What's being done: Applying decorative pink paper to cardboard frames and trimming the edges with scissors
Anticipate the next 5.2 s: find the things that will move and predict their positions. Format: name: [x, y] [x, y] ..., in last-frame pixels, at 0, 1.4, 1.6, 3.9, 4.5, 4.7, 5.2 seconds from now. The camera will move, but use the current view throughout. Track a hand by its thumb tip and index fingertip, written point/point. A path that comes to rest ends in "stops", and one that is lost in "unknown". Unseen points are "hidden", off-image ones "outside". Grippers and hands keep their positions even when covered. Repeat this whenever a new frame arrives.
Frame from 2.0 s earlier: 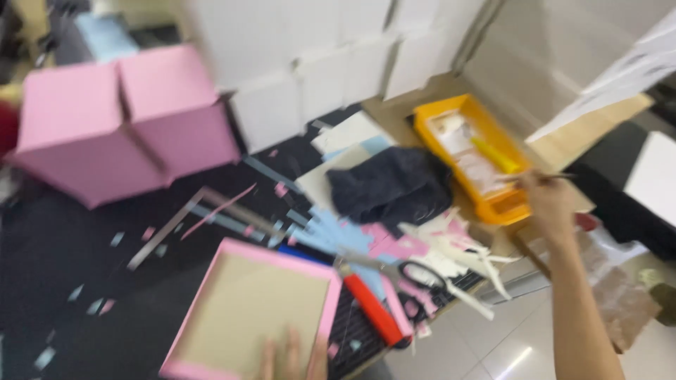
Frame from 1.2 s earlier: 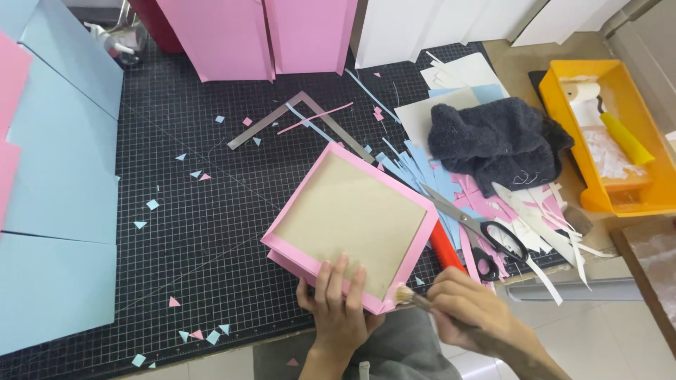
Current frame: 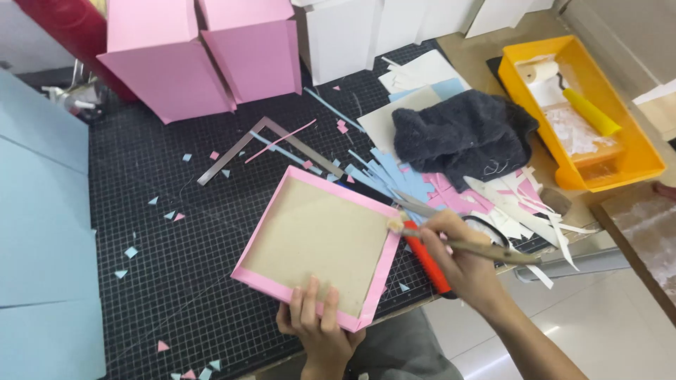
pink-edged cardboard box: [319, 247] [323, 245] [322, 245] [283, 253] [292, 249] stops
wooden glue brush: [463, 245] [419, 360] [422, 330] [559, 187] [410, 343] [433, 329] [447, 269]
left hand: [364, 329]/[332, 295] [357, 309]/[336, 294] [360, 309]/[336, 294] [356, 292]/[362, 281] [343, 332]/[306, 301] stops
right hand: [425, 233]/[421, 237] [404, 369]/[401, 359] [412, 320]/[410, 309] [523, 168]/[525, 178] [354, 336]/[355, 332] [367, 309]/[367, 308] [387, 257]/[384, 263]

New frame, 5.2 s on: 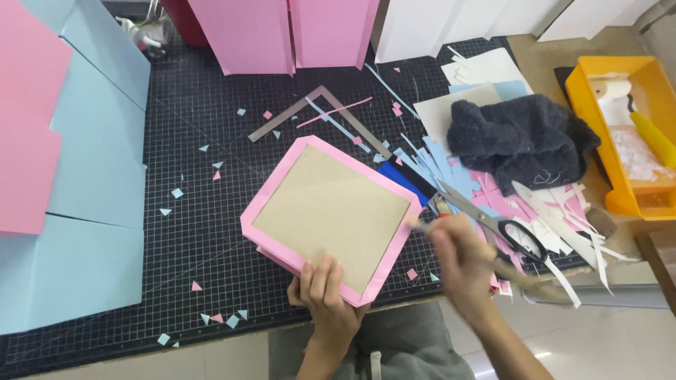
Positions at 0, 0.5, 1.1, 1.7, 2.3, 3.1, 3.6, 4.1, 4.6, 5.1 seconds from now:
pink-edged cardboard box: [331, 220] [330, 222] [328, 219] [319, 231] [334, 222] [328, 240] [326, 240] [326, 245] [327, 241] [327, 239]
wooden glue brush: [491, 262] [444, 337] [479, 204] outside [665, 208] stops
blue and black scraper: [408, 182] [408, 182] [408, 182] [408, 182] [415, 185] [387, 181] [400, 261] [400, 230] [366, 156] [374, 153]
left hand: [369, 304]/[336, 270] [369, 298]/[335, 273] [368, 295]/[334, 270] [390, 275]/[348, 274] [371, 183]/[364, 156] [363, 190]/[347, 165] [363, 189]/[345, 161] [362, 190]/[347, 163] [362, 188]/[347, 164] [392, 203]/[346, 164]
right hand: [434, 239]/[429, 244] [403, 295]/[400, 300] [432, 209]/[429, 218] [663, 209]/[657, 199] [420, 196]/[420, 178] [386, 177]/[384, 151] [398, 259]/[392, 227] [395, 237]/[398, 205] [369, 158]/[365, 151] [378, 142]/[372, 136]

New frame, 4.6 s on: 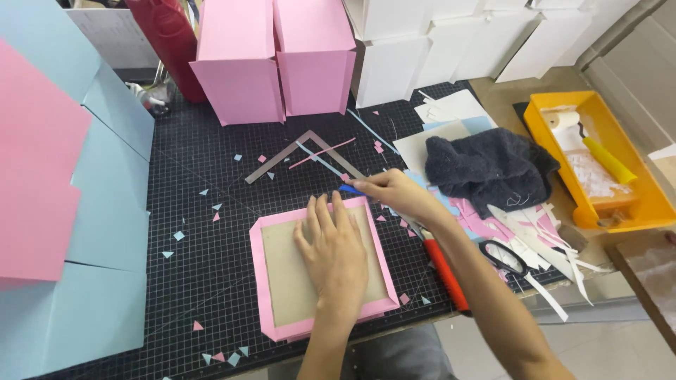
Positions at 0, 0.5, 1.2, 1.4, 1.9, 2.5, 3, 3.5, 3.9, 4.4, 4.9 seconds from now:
blue and black scraper: [353, 189] [360, 186] [360, 180] [362, 186] [392, 287] [401, 286] [402, 292] [401, 222] [361, 198] [361, 203] [369, 211]
left hand: [351, 218]/[336, 197] [379, 229]/[336, 197] [379, 230]/[325, 192] [379, 233]/[319, 190] [374, 221]/[313, 186] [380, 232]/[321, 187] [378, 231]/[323, 186] [371, 240]/[324, 187] [368, 242]/[323, 189] [351, 237]/[305, 189] [334, 221]/[283, 195]
right hand: [355, 190]/[352, 184] [363, 176]/[358, 171] [355, 181]/[351, 181] [362, 183]/[360, 178] [392, 299]/[377, 276] [406, 306]/[412, 270] [411, 297]/[412, 267] [395, 233]/[397, 200] [366, 207]/[360, 178] [364, 211]/[358, 181] [371, 228]/[363, 200]

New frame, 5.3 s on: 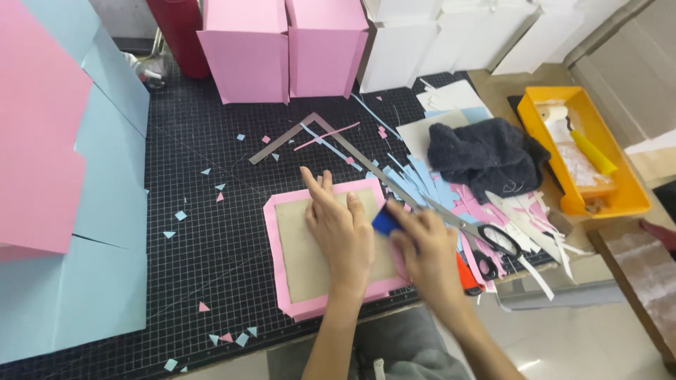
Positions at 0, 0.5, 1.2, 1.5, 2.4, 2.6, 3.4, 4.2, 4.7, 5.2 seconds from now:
blue and black scraper: [391, 222] [400, 236] [377, 183] [387, 217] [461, 255] [407, 341] [386, 153] [396, 229] [406, 281] [371, 157]
left hand: [348, 196]/[305, 165] [348, 197]/[306, 167] [356, 207]/[310, 169] [355, 208]/[309, 169] [358, 204]/[318, 163] [363, 184]/[328, 161] [363, 237]/[335, 205] [356, 207]/[341, 184] stops
right hand: [394, 231]/[389, 201] [403, 251]/[397, 222] [380, 188]/[372, 173] [394, 212]/[381, 194] [453, 278]/[438, 252] [404, 318]/[392, 325] [393, 148]/[380, 138] [401, 245]/[387, 216] [407, 284]/[393, 254] [366, 163]/[366, 137]

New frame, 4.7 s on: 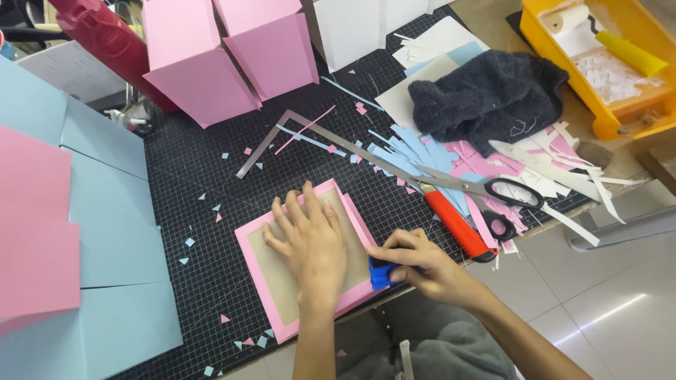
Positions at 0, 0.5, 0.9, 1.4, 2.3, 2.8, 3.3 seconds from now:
blue and black scraper: [386, 272] [326, 154] [332, 171] [329, 170] [344, 198] [345, 258] [380, 268]
left hand: [325, 207]/[310, 188] [325, 207]/[309, 189] [354, 208]/[303, 189] [344, 219]/[290, 186] [281, 208]/[244, 205] [282, 206]/[247, 201] [286, 204]/[251, 200]
right hand: [387, 275]/[367, 248] [322, 161]/[313, 135] [329, 167]/[321, 165] [329, 177]/[317, 160] [347, 212]/[331, 195] [353, 262]/[331, 252] [386, 263]/[367, 266]

